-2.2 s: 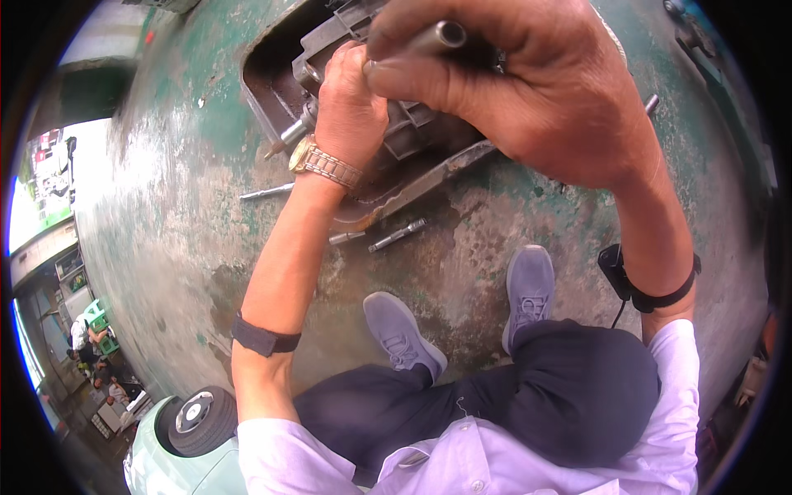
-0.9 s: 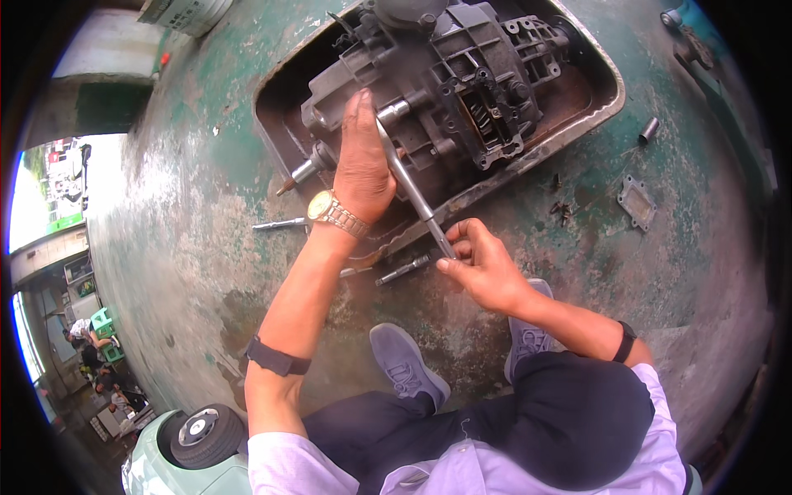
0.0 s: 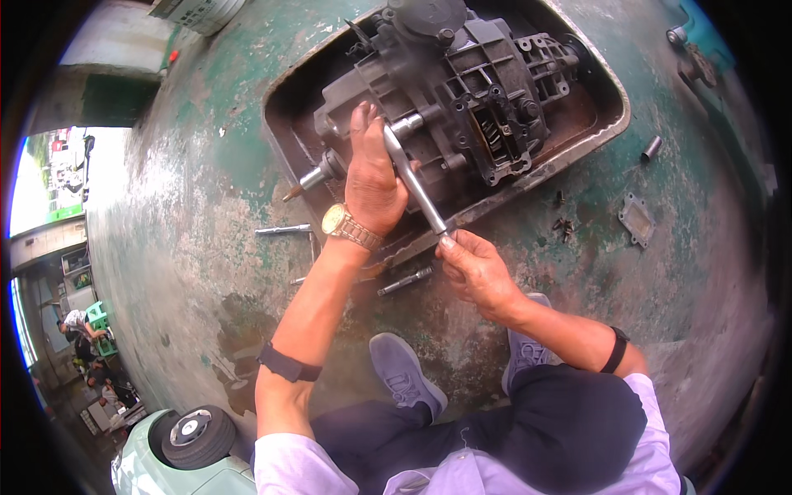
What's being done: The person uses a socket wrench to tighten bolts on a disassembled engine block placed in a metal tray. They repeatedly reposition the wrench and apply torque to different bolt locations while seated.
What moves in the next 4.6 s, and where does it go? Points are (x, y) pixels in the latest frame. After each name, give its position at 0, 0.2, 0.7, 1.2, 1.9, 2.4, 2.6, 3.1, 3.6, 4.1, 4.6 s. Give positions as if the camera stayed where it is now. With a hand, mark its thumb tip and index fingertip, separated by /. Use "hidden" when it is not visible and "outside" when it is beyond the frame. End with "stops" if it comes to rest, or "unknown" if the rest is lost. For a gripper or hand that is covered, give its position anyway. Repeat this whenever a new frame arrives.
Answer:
L-shaped metal socket wrench: (418, 192) (418, 192) (423, 195) (436, 198) (439, 200) (435, 213) (434, 213) (433, 214) (432, 207) (420, 124) (369, 92)
left hand: (417, 163)/(381, 109) (429, 171)/(385, 109) (424, 154)/(385, 109) (437, 166)/(397, 117) (437, 165)/(404, 123) (429, 162)/(405, 132) (429, 163)/(405, 135) (426, 164)/(404, 138) (430, 163)/(402, 134) (427, 154)/(392, 117) (422, 148)/(378, 112)
right hand: (441, 239)/(440, 255) (445, 236)/(442, 253) (451, 233)/(450, 257) (466, 226)/(467, 270) (465, 223)/(471, 263) (457, 238)/(454, 273) (458, 243)/(454, 277) (456, 242)/(453, 279) (448, 246)/(444, 276) (383, 77)/(393, 86) (302, 19)/(339, 29)

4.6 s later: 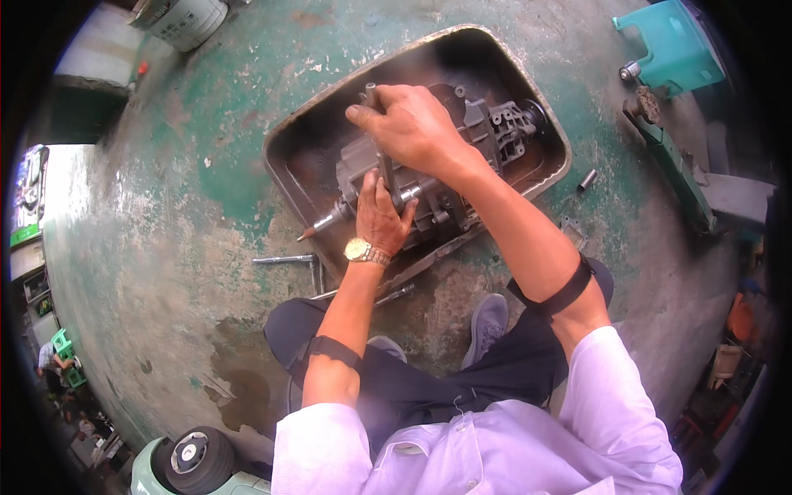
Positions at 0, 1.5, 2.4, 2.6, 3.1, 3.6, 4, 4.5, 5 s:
L-shaped metal socket wrench: (386, 167) (402, 172) (430, 230) (399, 182) (426, 247) (421, 209) (445, 248) (439, 247) (415, 160)
left hand: (414, 201)/(385, 175) (406, 207)/(393, 182) (415, 210)/(396, 182) (412, 209)/(395, 177) (417, 218)/(410, 190) (417, 208)/(399, 179) (422, 213)/(404, 184) (422, 214)/(405, 180) (423, 206)/(396, 175)
right hand: (351, 112)/(373, 119) (401, 103)/(380, 152) (446, 254)/(436, 238) (376, 152)/(390, 182) (440, 289)/(439, 289) (417, 226)/(419, 227) (484, 292)/(479, 264) (453, 289)/(458, 283) (401, 128)/(407, 139)

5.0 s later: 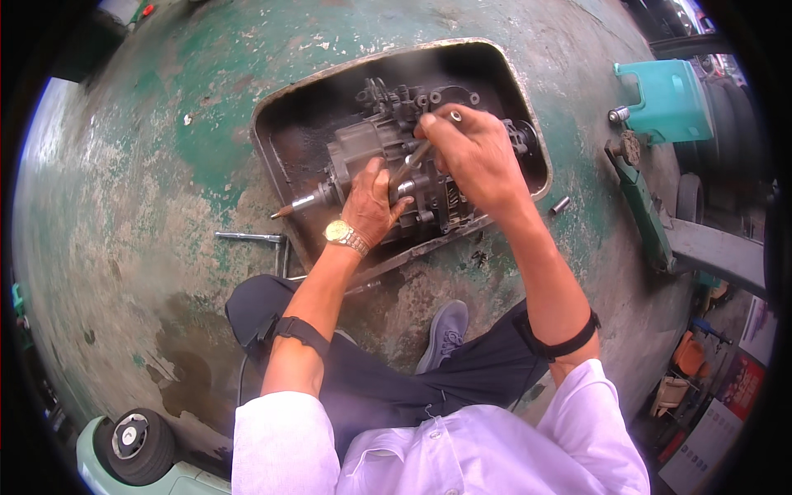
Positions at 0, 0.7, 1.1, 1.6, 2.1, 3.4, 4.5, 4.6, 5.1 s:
L-shaped metal socket wrench: (417, 155) (411, 242) (415, 159) (407, 250) (414, 219) (404, 242) (401, 240) (420, 239) (430, 240)
left hand: (407, 202)/(390, 166) (406, 208)/(396, 175) (407, 199)/(390, 167) (401, 220)/(396, 179) (401, 215)/(386, 172) (402, 216)/(400, 179) (400, 211)/(390, 170) stops
right hand: (424, 118)/(423, 131) (410, 280)/(415, 277) (440, 106)/(422, 145) (416, 288)/(416, 290) (430, 239)/(421, 219) (411, 278)/(408, 276) (400, 283)/(402, 283) (432, 272)/(425, 257) (464, 269)/(446, 241)

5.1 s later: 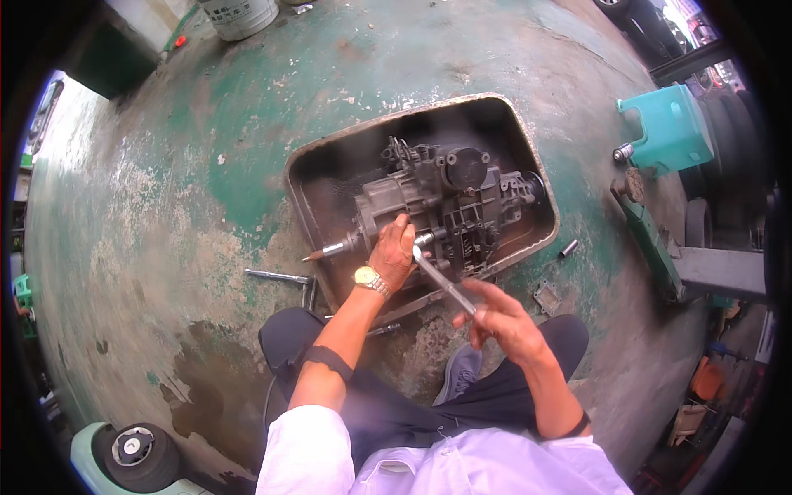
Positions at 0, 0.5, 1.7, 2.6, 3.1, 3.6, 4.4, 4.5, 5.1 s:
L-shaped metal socket wrench: (447, 286) (427, 288) (442, 283) (428, 289) (445, 232) (452, 289) (433, 291) (433, 291) (442, 240)
right hand: (476, 310)/(461, 286) (421, 319)/(425, 320) (449, 309)/(444, 301) (423, 326)/(424, 327) (476, 192)/(433, 225) (476, 311)/(455, 292) (444, 319)/(433, 312) (443, 319)/(433, 314) (460, 210)/(431, 229)

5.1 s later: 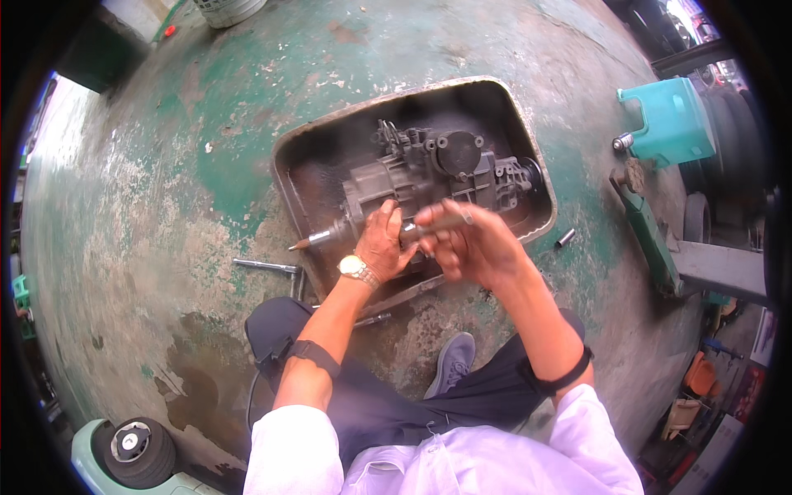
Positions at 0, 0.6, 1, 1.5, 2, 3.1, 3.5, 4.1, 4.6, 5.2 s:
L-shaped metal socket wrench: (433, 228) (434, 275) (417, 277) (410, 272) (394, 267) (405, 270) (422, 270) (390, 197) (390, 181) (412, 195)
left hand: (411, 245)/(403, 210) (415, 248)/(402, 210) (411, 256)/(410, 215) (410, 258)/(411, 210) (395, 252)/(384, 218) (397, 250)/(379, 214) (404, 244)/(380, 213) (397, 243)/(380, 209) (393, 248)/(384, 204) (379, 246)/(379, 224)
right hand: (450, 197)/(419, 216) (447, 301)/(428, 285) (423, 312)/(417, 303) (407, 305)/(409, 296) (383, 295)/(385, 288) (406, 300)/(404, 308) (442, 310)/(435, 287) (381, 161)/(390, 164) (377, 189)/(380, 190) (411, 212)/(403, 223)

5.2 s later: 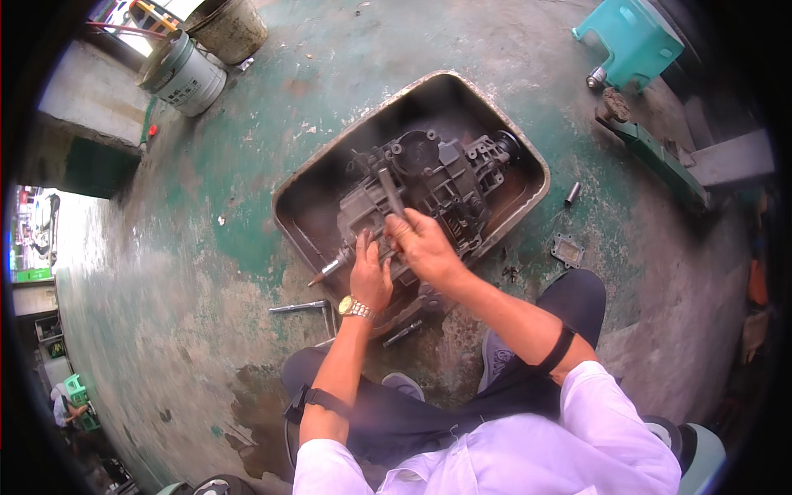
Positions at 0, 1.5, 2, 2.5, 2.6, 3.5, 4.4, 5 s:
L-shaped metal socket wrench: (395, 205) (427, 294) (409, 287) (408, 289) (409, 288) (416, 281) (416, 277) (424, 255)
left hand: (387, 261)/(380, 241) (402, 244)/(408, 255) (388, 242)/(371, 238) (384, 244)/(362, 243) (385, 242)/(363, 240) (390, 243)/(372, 252) (389, 234)/(368, 247) (384, 246)/(380, 247)
right hand: (388, 219)/(388, 232) (410, 297)/(408, 280) (430, 344)/(428, 309) (437, 332)/(428, 309) (438, 331)/(430, 308) (451, 305)/(438, 292) (433, 301)/(430, 285) (428, 266)/(433, 271)

